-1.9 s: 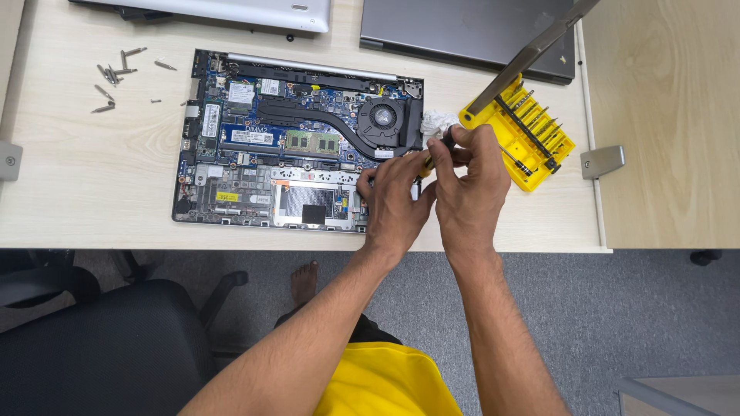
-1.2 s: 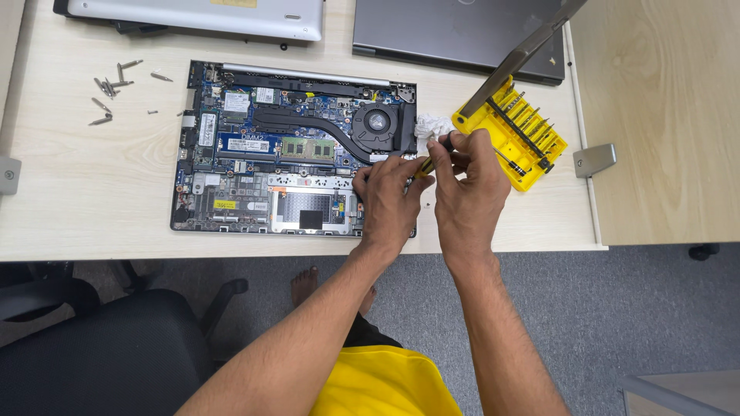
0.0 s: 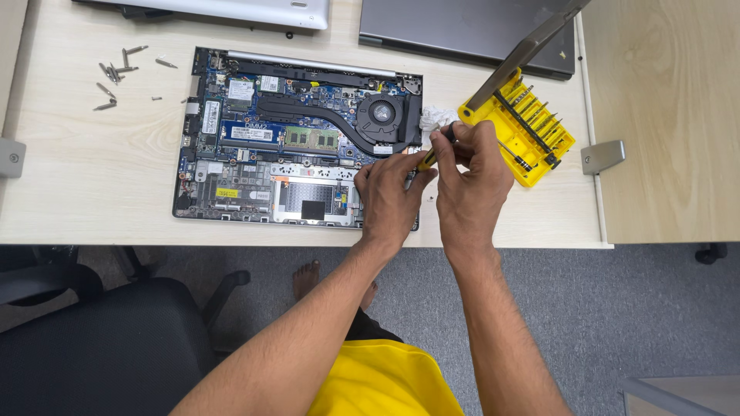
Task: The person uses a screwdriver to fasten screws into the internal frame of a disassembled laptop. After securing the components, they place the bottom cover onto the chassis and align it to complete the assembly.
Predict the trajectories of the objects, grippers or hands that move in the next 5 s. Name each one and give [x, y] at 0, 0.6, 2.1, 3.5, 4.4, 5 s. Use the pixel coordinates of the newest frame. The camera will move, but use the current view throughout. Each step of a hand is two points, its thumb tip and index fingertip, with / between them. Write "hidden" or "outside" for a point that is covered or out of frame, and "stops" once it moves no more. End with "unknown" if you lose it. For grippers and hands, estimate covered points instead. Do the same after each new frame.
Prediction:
yellow and black screwdriver: [434, 150] [432, 152] [453, 163] [443, 205] [432, 207] [434, 213]
tiny screw: [431, 199] [431, 199] [431, 199] hidden [406, 142] [412, 152]
left hand: [430, 177]/[425, 156] [426, 175]/[422, 155] [425, 178]/[424, 164] [397, 184]/[408, 166] [405, 151]/[406, 138] [409, 155]/[411, 149]
right hand: [436, 136]/[451, 146] [430, 140]/[445, 144] [463, 146]/[496, 158] [429, 208]/[431, 202] [412, 138]/[409, 145] [417, 148]/[415, 157]

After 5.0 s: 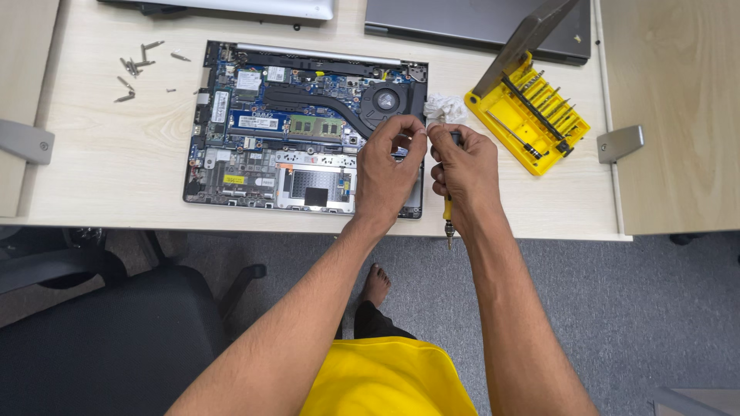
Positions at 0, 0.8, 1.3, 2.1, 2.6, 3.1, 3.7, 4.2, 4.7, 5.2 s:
yellow and black screwdriver: [449, 194] [533, 221] [534, 213] [453, 177] [484, 111] [482, 106] [483, 110] [491, 115] [506, 152] [499, 200]
tiny screw: [425, 131] hidden hidden [442, 116] [426, 117] [411, 118] [410, 132] [417, 128] [434, 159] [441, 218]
left hand: [423, 135]/[425, 129] [509, 146]/[505, 151] [505, 151]/[506, 135] [438, 123]/[440, 118] [400, 121]/[405, 121] [405, 123]/[410, 125] [408, 134]/[413, 134] [412, 138]/[418, 127] [410, 176]/[415, 158] [417, 215]/[424, 199]
right hand: [431, 127]/[429, 138] [548, 148]/[537, 164] [547, 140]/[538, 157] [458, 125]/[455, 122] [529, 88]/[504, 100] [526, 86]/[501, 96] [520, 85]/[499, 91] [533, 97]/[510, 102] [552, 134]/[528, 138] [529, 176]/[517, 179]

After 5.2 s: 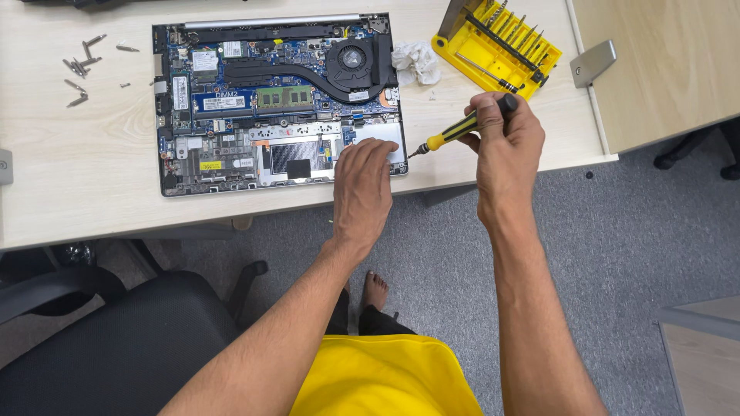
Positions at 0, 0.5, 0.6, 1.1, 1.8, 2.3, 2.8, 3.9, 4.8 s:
yellow and black screwdriver: [460, 128] [457, 144] [455, 143] [445, 142] [426, 143] [426, 145] [421, 143] [409, 153] [415, 150]
tiny screw: [407, 157] [416, 173] [414, 173] hidden hidden hidden hidden hidden hidden
left hand: [387, 165]/[391, 148] [409, 185]/[398, 154] [409, 187]/[397, 156] [408, 186]/[395, 156] [406, 174]/[401, 169] [375, 170]/[389, 155] [417, 169]/[409, 154] [415, 170]/[407, 141] [412, 169]/[407, 144]
right hand: [484, 96]/[474, 103] [475, 116]/[466, 122] [473, 116]/[464, 121] [456, 112]/[447, 119] [431, 124]/[427, 124] [419, 124]/[429, 124] [414, 124]/[439, 131] [406, 139]/[423, 133] [422, 140]/[433, 131]

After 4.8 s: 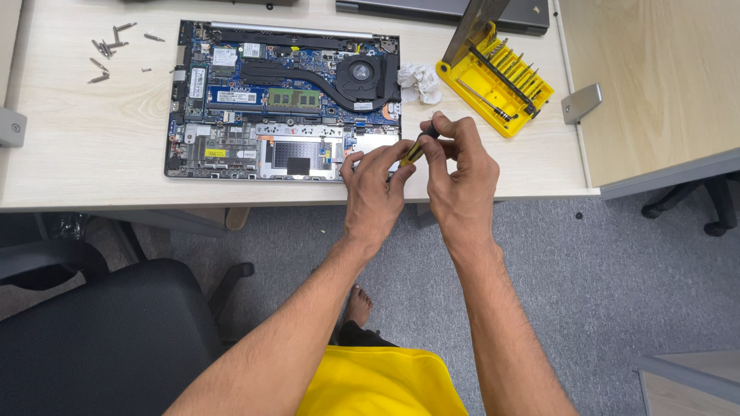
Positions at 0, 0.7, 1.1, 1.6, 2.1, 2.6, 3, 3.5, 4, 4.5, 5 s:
yellow and black screwdriver: [416, 149] [416, 154] [414, 153] [406, 158] [407, 158] [409, 155] [406, 150] [402, 152] [407, 150] [400, 151] [408, 149]
left hand: [411, 169]/[409, 145] [417, 169]/[412, 148] [417, 175]/[409, 142] [411, 178]/[404, 141] [409, 180]/[404, 145] [408, 177]/[402, 150] [407, 173]/[400, 145] [403, 171]/[400, 145] [401, 170]/[403, 148] [396, 167]/[397, 147] [402, 170]/[401, 152]
right hand: [424, 137]/[435, 130] [420, 138]/[440, 130] [415, 139]/[433, 136] [409, 142]/[423, 138] [408, 143]/[428, 144] [413, 139]/[432, 139] [410, 134]/[422, 136] [406, 134]/[416, 131] [411, 138]/[421, 134] [407, 140]/[419, 133] [413, 139]/[429, 137]

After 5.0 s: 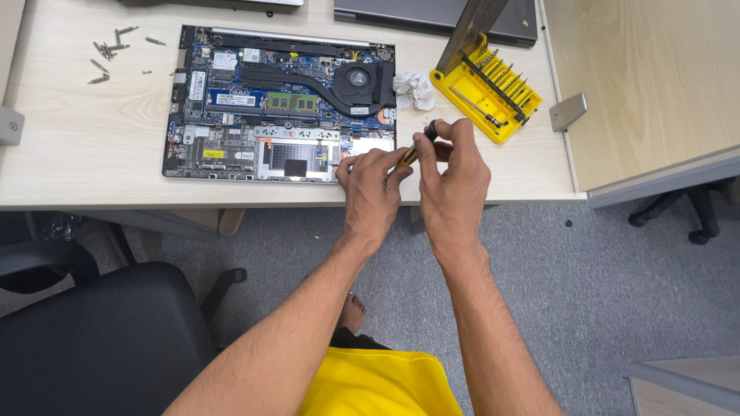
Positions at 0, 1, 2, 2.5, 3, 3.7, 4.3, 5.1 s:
right hand: [419, 140]/[435, 138] [410, 145]/[424, 149] [410, 145]/[424, 139] [416, 141]/[435, 141] [410, 146]/[427, 149] stops

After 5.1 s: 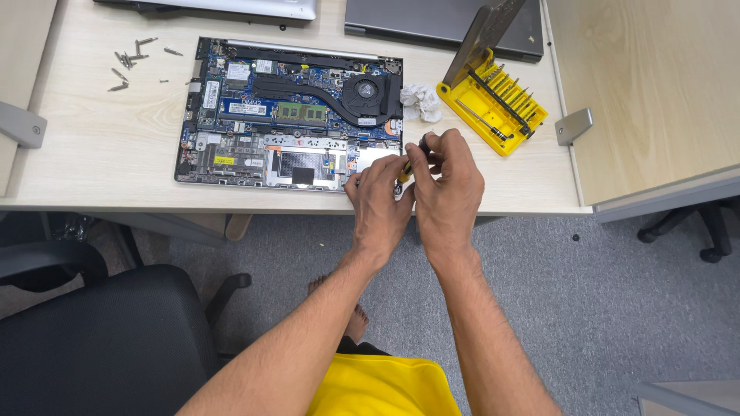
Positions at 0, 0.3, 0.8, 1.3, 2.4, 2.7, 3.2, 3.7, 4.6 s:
left hand: [411, 188]/[405, 159] [405, 178]/[406, 161] [414, 184]/[408, 160] [409, 170]/[406, 150] [404, 176]/[402, 155] [410, 180]/[402, 156] [409, 180]/[403, 155] [408, 171]/[409, 156] [416, 180]/[407, 161]
right hand: [410, 148]/[428, 155] [412, 148]/[432, 155] [417, 153]/[432, 158] [418, 146]/[430, 147] [409, 144]/[417, 144] [410, 144]/[420, 150] [415, 147]/[425, 148] [427, 143]/[438, 137] [419, 147]/[432, 149]

